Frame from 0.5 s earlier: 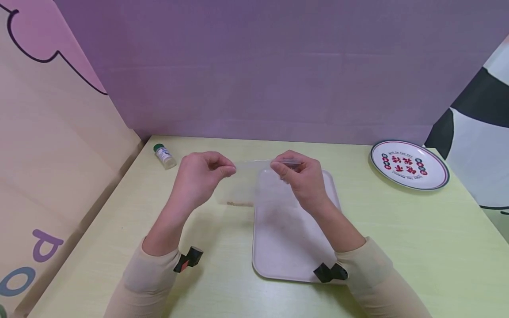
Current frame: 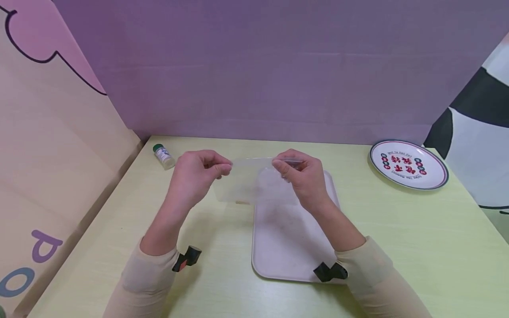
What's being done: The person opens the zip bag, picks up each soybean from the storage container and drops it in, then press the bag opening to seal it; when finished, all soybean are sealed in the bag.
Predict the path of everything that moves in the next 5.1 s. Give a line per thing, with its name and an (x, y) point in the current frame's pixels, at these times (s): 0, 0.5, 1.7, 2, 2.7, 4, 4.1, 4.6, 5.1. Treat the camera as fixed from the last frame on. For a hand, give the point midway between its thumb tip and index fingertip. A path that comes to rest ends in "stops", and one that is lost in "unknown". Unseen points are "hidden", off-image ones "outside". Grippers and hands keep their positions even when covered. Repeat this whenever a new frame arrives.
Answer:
clear plastic zip bag: (256, 180) (253, 183) (252, 188) (252, 189) (257, 170) (233, 171) (230, 176) (221, 196) (214, 203)
left hand: (241, 169) (251, 170) (260, 176) (260, 179) (240, 157) (218, 151) (215, 155) (211, 170) (209, 177)
right hand: (282, 163) (279, 165) (270, 174) (268, 177) (289, 159) (306, 141) (307, 142) (310, 153) (313, 156)

